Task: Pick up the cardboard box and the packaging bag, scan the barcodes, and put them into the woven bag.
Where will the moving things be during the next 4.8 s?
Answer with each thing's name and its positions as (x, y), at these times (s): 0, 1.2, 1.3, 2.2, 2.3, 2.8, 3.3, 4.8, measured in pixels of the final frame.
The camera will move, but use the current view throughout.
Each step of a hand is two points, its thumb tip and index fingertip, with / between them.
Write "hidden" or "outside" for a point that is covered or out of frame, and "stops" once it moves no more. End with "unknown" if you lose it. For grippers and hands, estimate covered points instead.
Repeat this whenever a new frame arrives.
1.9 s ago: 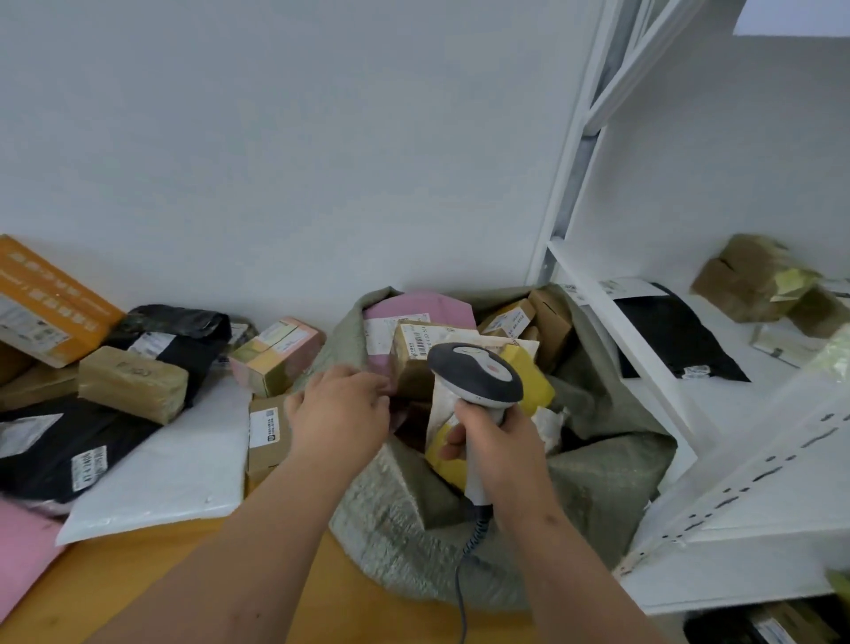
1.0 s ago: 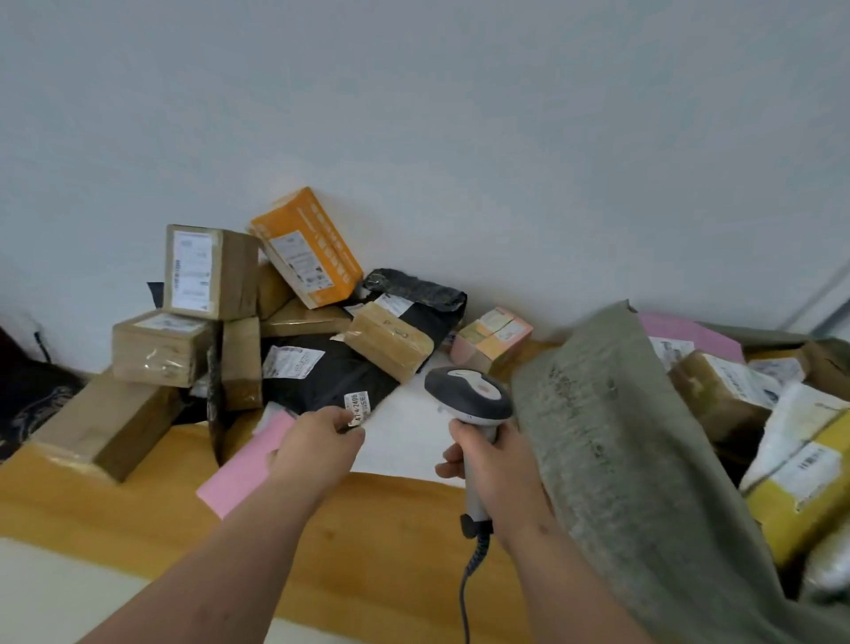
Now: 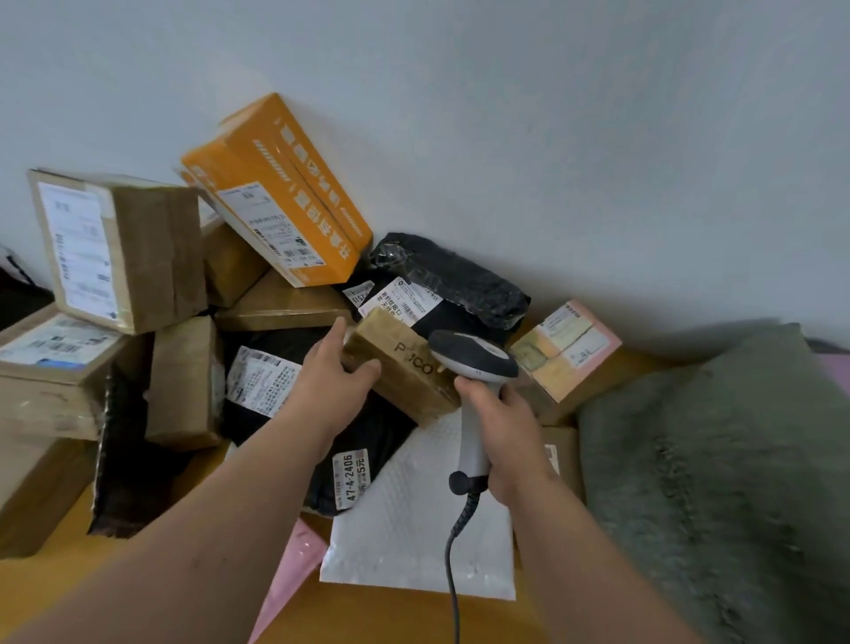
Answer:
handheld barcode scanner: (474, 382) (504, 507) (511, 518) outside outside outside outside outside
small taped cardboard box: (401, 365) (373, 443) (364, 448) outside outside outside (466, 620) (422, 593)
left hand: (376, 356)/(339, 313) (290, 433)/(305, 386) (275, 433)/(287, 388) outside outside outside outside/(383, 576) outside/(348, 535)
right hand: (454, 378)/(462, 369) (470, 479)/(479, 469) (475, 496)/(485, 487) outside outside outside outside outside

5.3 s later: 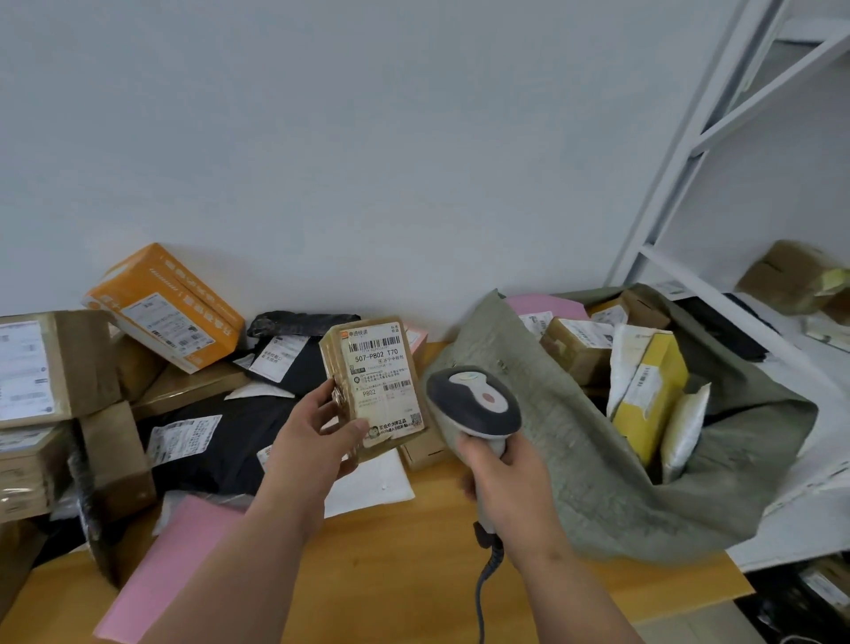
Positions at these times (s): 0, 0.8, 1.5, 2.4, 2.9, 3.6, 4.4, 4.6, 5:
handheld barcode scanner: (478, 428) (568, 419) (647, 435) (619, 387) (535, 392) (340, 435) (223, 394) (171, 395) (81, 356)
small taped cardboard box: (376, 386) (479, 291) (553, 359) (522, 392) stops
green woven bag: (618, 432) (618, 432) (618, 432) (588, 429) (580, 426) stops
left hand: (363, 420)/(335, 376) (512, 314)/(474, 289) (616, 371)/(563, 345) (484, 334)/(477, 335) (427, 399)/(414, 387) (212, 464)/(202, 454) (91, 403)/(57, 378) (11, 436)/outside outside
right hand: (458, 434)/(460, 443) (556, 431)/(543, 418) (658, 452)/(616, 439) (611, 400)/(596, 393) (524, 403)/(516, 400) (321, 445)/(322, 449) (209, 401)/(210, 401) (153, 403)/(155, 405) (46, 361)/(71, 362)

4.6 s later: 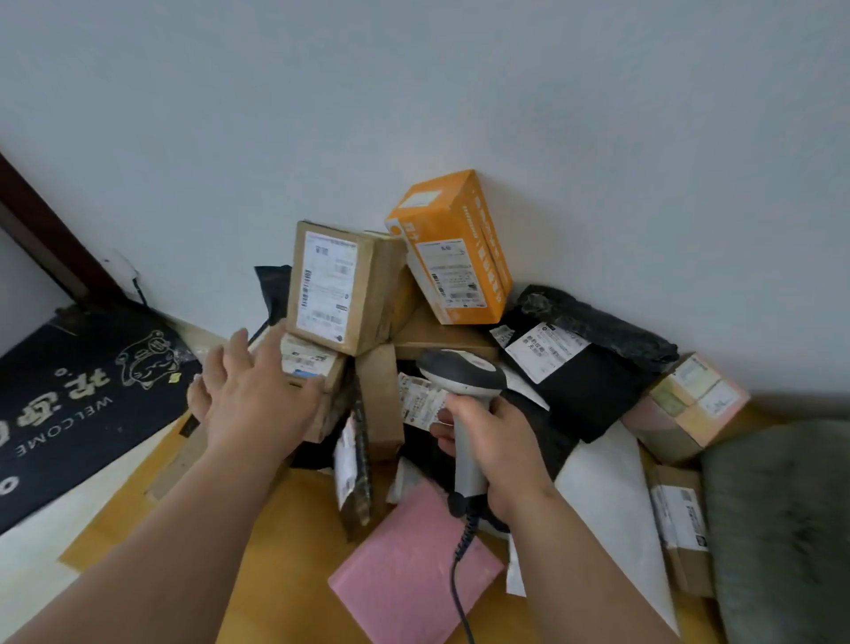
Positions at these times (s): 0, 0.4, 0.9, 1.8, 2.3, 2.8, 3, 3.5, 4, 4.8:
handheld barcode scanner: (465, 396) (399, 318) (369, 293) (478, 421) (585, 547) outside outside outside outside outside
larger cardboard box with white label: (345, 287) (345, 287) (337, 284) (408, 359) (439, 364) (611, 430) (673, 463) (733, 494) outside outside
left hand: (316, 372)/(277, 323) (302, 328)/(263, 287) (292, 310)/(305, 303) (340, 423)/(333, 380) (389, 465)/(362, 409) (627, 609)/(561, 512) outside/(634, 565) outside/(721, 602) outside outside
right hand: (446, 399)/(445, 398) (371, 316)/(384, 316) (346, 301)/(352, 283) (450, 421)/(456, 391) (548, 551)/(538, 547) outside outside outside outside outside

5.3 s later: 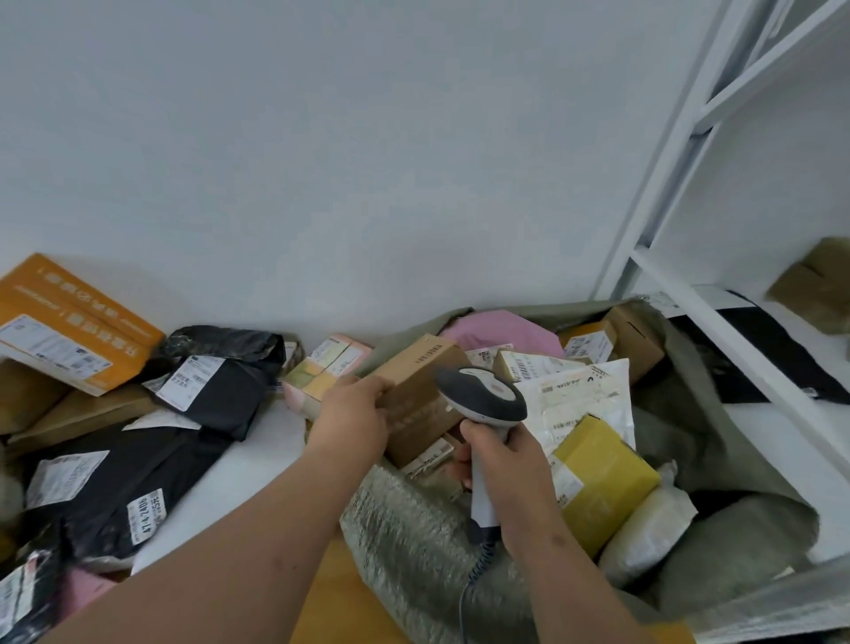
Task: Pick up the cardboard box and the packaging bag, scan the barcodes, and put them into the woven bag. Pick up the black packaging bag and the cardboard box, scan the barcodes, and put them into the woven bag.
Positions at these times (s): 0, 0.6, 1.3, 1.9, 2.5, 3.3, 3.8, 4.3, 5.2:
handheld barcode scanner: (483, 420) (299, 436) (29, 590) (28, 613) (153, 587) (274, 564) (201, 612) (201, 619) (451, 551)
black bubble mailer: (27, 591) (27, 591) (99, 594) (108, 603) (178, 563) (216, 502) (207, 496) (203, 500) (394, 361)
left hand: (375, 403)/(390, 374) (182, 431)/(185, 414) outside outside outside (81, 612)/(75, 607) (70, 614)/(64, 612) (63, 625)/(57, 623) (323, 446)/(311, 442)
right hand: (461, 423)/(462, 415) (279, 447)/(281, 453) outside/(16, 610) outside/(14, 625) (125, 610)/(132, 591) (246, 579)/(254, 556) (174, 635)/outside outside (422, 555)/(423, 557)

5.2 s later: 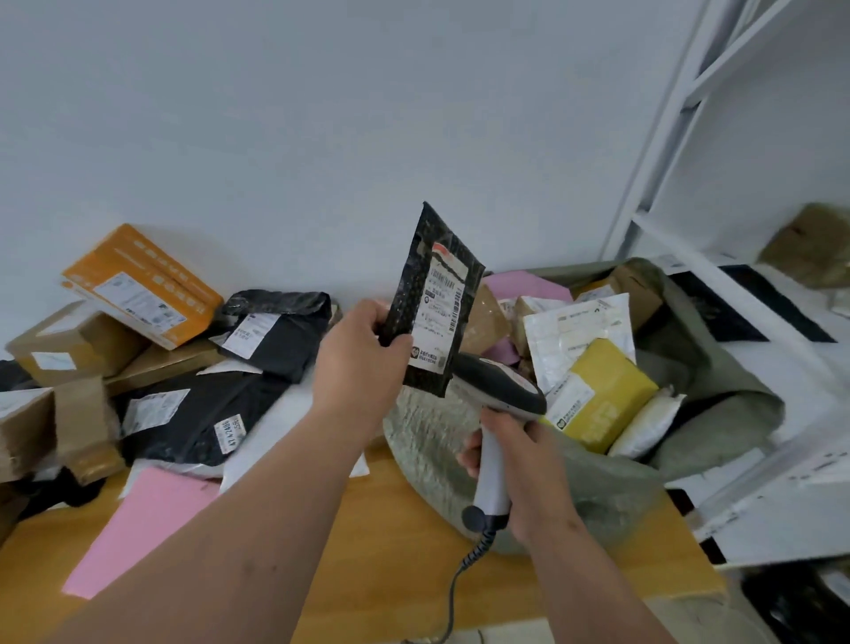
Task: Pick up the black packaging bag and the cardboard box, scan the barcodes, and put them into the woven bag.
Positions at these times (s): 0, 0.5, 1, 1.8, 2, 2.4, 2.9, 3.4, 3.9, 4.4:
handheld barcode scanner: (498, 410) (598, 424) (619, 436) (417, 409) (325, 421) (203, 431) (198, 409) (208, 404) (203, 388) (168, 417)
black bubble mailer: (436, 300) (534, 294) (528, 331) (553, 345) stops
slim cardboard box: (88, 428) (88, 428) (88, 428) (88, 428) (88, 428) (88, 428) (88, 428) (113, 378) (174, 395) (149, 403)
left hand: (404, 330)/(396, 326) (534, 338)/(533, 322) (560, 382)/(555, 359) (332, 402)/(324, 376) (238, 436)/(236, 414) (112, 453)/(118, 429) (121, 441)/(118, 406) (118, 412)/(125, 372) (123, 397)/(102, 405) (77, 418)/(68, 403)
right hand: (476, 413)/(476, 417) (578, 423)/(570, 431) (596, 432)/(593, 438) (398, 415)/(400, 422) (306, 432)/(308, 433) (184, 440)/(189, 448) (180, 418)/(184, 425) (189, 415)/(193, 419) (185, 397)/(189, 402) (154, 430)/(152, 440)

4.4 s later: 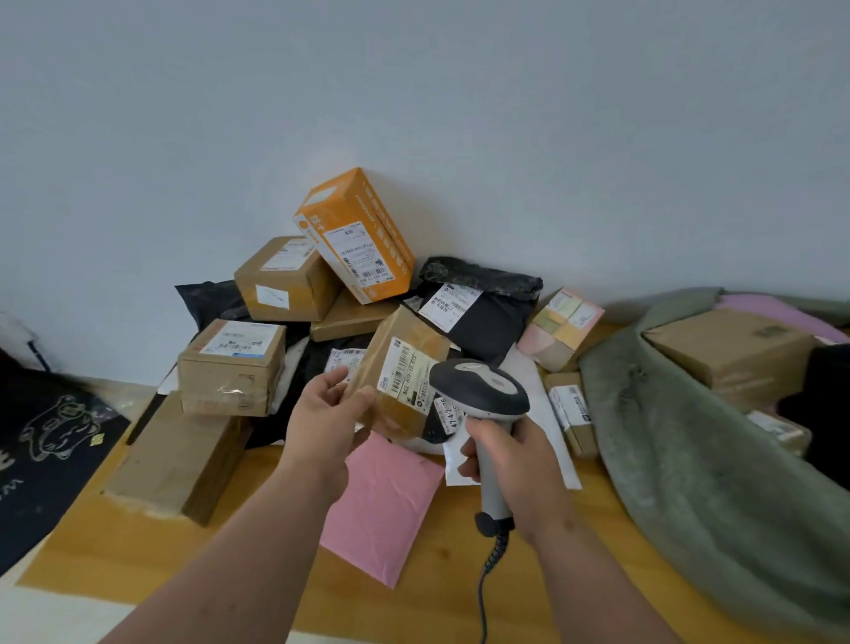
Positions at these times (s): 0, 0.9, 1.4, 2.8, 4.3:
handheld barcode scanner: (482, 413) (492, 508) (674, 537) outside (717, 506)
slim cardboard box: (398, 373) (404, 418) (554, 434) outside outside
left hand: (370, 386)/(351, 365) (367, 419)/(364, 387) (520, 439)/(506, 402) outside (570, 474)/(558, 433)
right hand: (467, 424)/(466, 435) (473, 524)/(482, 521) (660, 564)/(655, 551) outside (697, 519)/(692, 513)

